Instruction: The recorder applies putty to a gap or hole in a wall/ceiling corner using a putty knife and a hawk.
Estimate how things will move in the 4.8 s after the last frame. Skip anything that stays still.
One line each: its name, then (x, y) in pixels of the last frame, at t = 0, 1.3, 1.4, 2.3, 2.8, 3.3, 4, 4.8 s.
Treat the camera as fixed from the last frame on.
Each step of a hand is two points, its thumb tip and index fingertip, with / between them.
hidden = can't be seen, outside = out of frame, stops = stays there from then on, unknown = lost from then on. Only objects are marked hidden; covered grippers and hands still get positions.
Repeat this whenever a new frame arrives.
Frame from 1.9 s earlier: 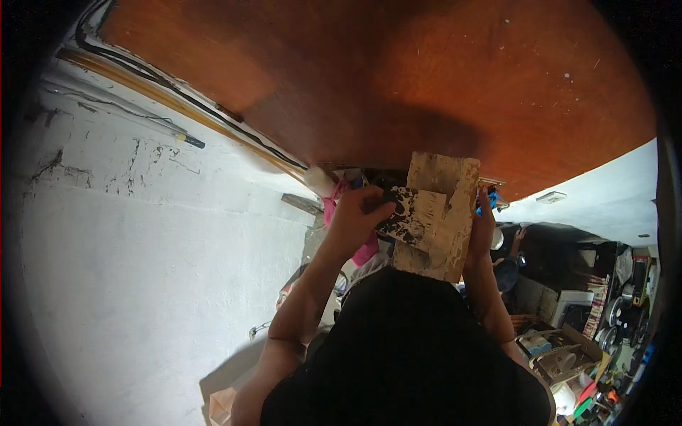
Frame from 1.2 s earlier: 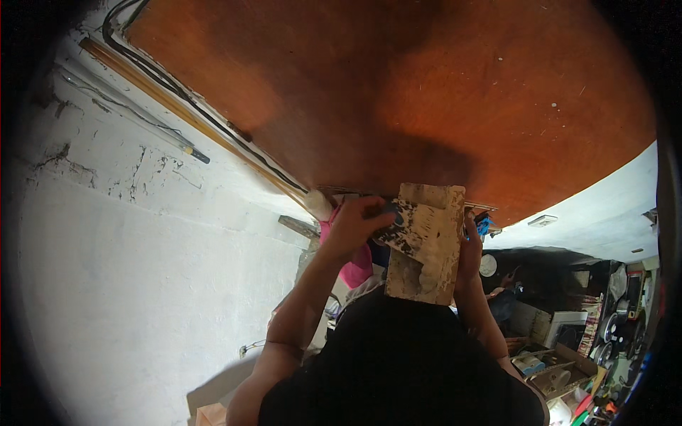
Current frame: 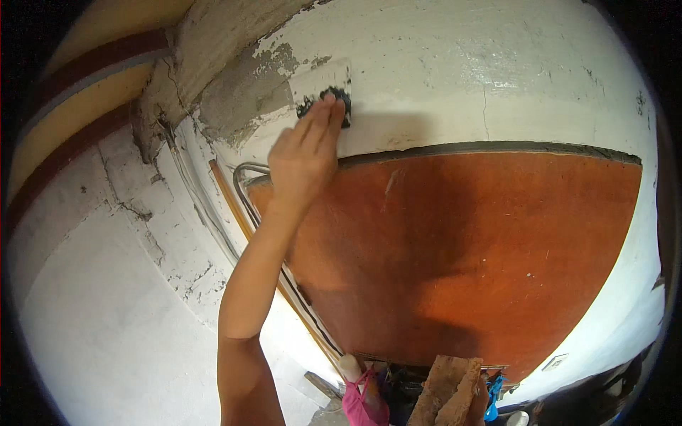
black putty knife smeared with putty: (322, 95) (319, 105) (306, 92) (311, 88) (342, 84) (359, 110) (319, 114) (406, 390)
left hand: (315, 122)/(332, 99) (308, 138)/(327, 110) (303, 129)/(321, 101) (308, 122)/(322, 98) (341, 112)/(356, 90) (346, 135)/(363, 113) (308, 142)/(322, 120) (392, 385)/(396, 379)

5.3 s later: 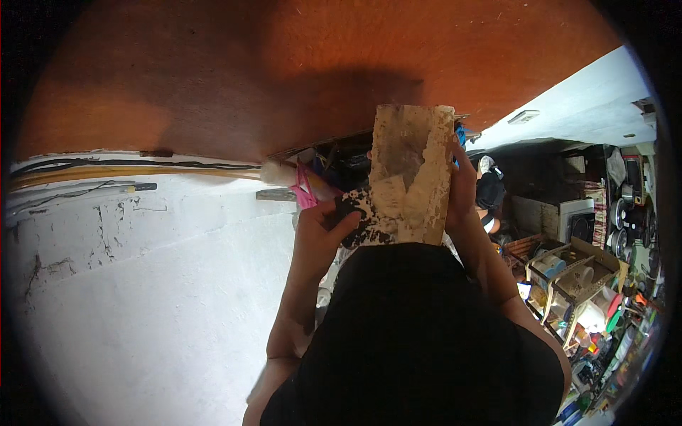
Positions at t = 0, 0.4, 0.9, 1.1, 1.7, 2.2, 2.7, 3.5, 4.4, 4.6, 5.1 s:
black putty knife smeared with putty: (373, 214) (377, 191) (370, 160) (362, 148) (348, 158) (362, 161) (334, 162) (363, 170) (373, 170) (376, 169) (373, 165)
rectangular plastering hawk: (411, 176) (403, 179) (402, 186) (404, 189) stops
left hand: (358, 214)/(358, 207) (360, 194)/(361, 186) (356, 158)/(357, 154) (344, 151)/(343, 150) (325, 181)/(315, 178) (340, 182)/(327, 175) (315, 166)/(309, 163) (358, 169)/(340, 182) (370, 175)/(353, 186) (374, 174)/(358, 185) (365, 163)/(351, 175)
right hand: (449, 139)/(405, 134) (443, 146)/(401, 141) (439, 150)/(402, 145) (443, 152)/(404, 148) (442, 147)/(405, 145) (446, 147)/(406, 142) stops

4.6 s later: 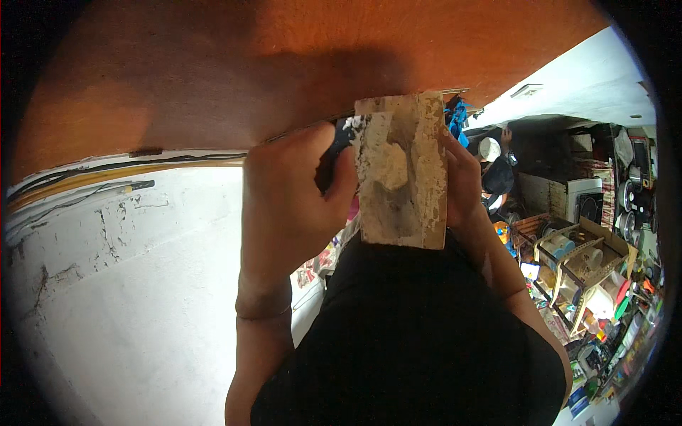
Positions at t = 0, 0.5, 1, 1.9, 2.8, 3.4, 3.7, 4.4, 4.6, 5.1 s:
black putty knife smeared with putty: (359, 149) (356, 145) (386, 146) (380, 147) (373, 143) (366, 136) (355, 132) (333, 126) (323, 129) (345, 136)
rectangular plastering hawk: (401, 170) (400, 168) (399, 163) (405, 163) (399, 162) (398, 150) (400, 152) (396, 149) (393, 152) (392, 155)
left hand: (357, 155)/(339, 168) (347, 144)/(333, 157) (371, 150)/(354, 162) (374, 147)/(358, 163) (366, 151)/(348, 159) (355, 143)/(340, 154) (351, 137)/(337, 147) (338, 135)/(327, 145) (330, 140)/(319, 149) (327, 140)/(315, 148)

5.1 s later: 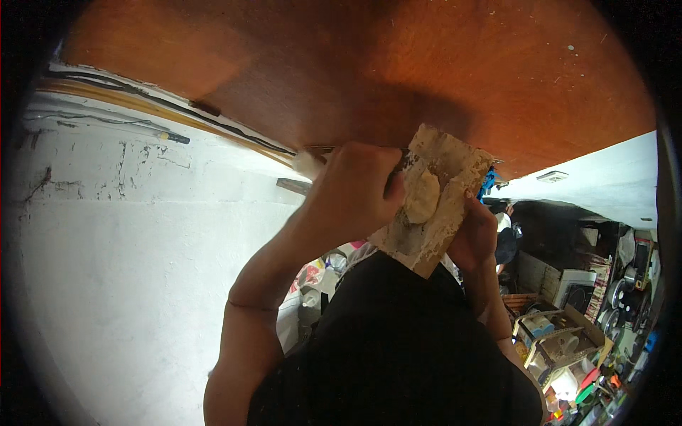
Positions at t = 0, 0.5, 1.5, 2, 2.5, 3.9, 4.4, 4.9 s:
black putty knife smeared with putty: (409, 170) (389, 183) (319, 122) hidden hidden hidden hidden hidden
rectangular plastering hawk: (430, 199) (431, 201) (420, 186) (425, 185) (440, 183) (434, 186) (431, 191) (435, 194)
left hand: (394, 167)/(380, 170) (377, 168)/(377, 164) (282, 132)/(289, 116) unknown
right hand: (470, 193)/(443, 175) (474, 196)/(447, 179) (455, 187)/(437, 170) (459, 186)/(440, 169) (472, 188)/(458, 166) (465, 183)/(448, 168) (463, 187)/(446, 170) (476, 187)/(456, 169)

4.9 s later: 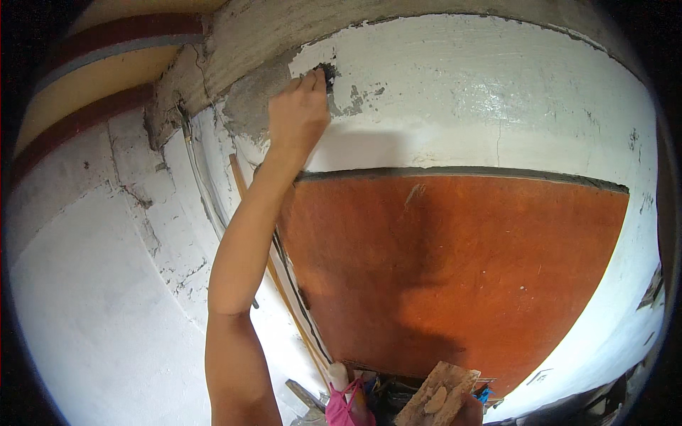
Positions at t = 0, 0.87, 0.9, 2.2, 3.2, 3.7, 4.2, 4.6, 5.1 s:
black putty knife smeared with putty: (318, 75) (306, 66) (311, 62) (364, 118) (393, 403) (395, 399) (411, 394) (418, 396) (416, 393)
rectangular plastering hawk: (439, 396) (440, 395) (439, 396) (434, 410) (429, 408) (436, 394) (432, 395) (436, 395) (431, 396)
left hand: (312, 92)/(317, 72) (300, 91)/(308, 65) (302, 92)/(309, 67) (357, 144)/(361, 135) (382, 391)/(381, 393) (386, 391)/(383, 394) (404, 382)/(397, 386) (413, 382)/(412, 386) (408, 376)/(410, 378)
right hand: (470, 388)/(457, 379) (465, 389)/(452, 379) (467, 388)/(455, 379) (461, 399)/(445, 390) (463, 393)/(440, 388) (470, 383)/(446, 375) stops

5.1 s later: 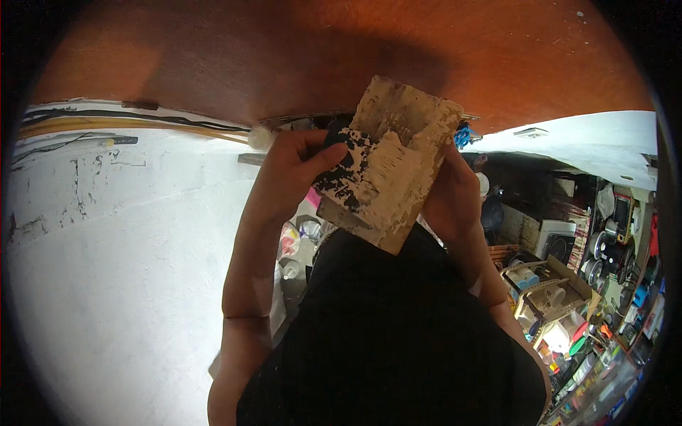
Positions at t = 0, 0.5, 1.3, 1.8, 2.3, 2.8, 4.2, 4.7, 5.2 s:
black putty knife smeared with putty: (365, 171) (370, 165) (306, 126) hidden hidden hidden hidden hidden hidden
left hand: (342, 144)/(348, 144) (347, 139)/(347, 140) (267, 115)/(281, 103) (45, 148)/(66, 173) unknown

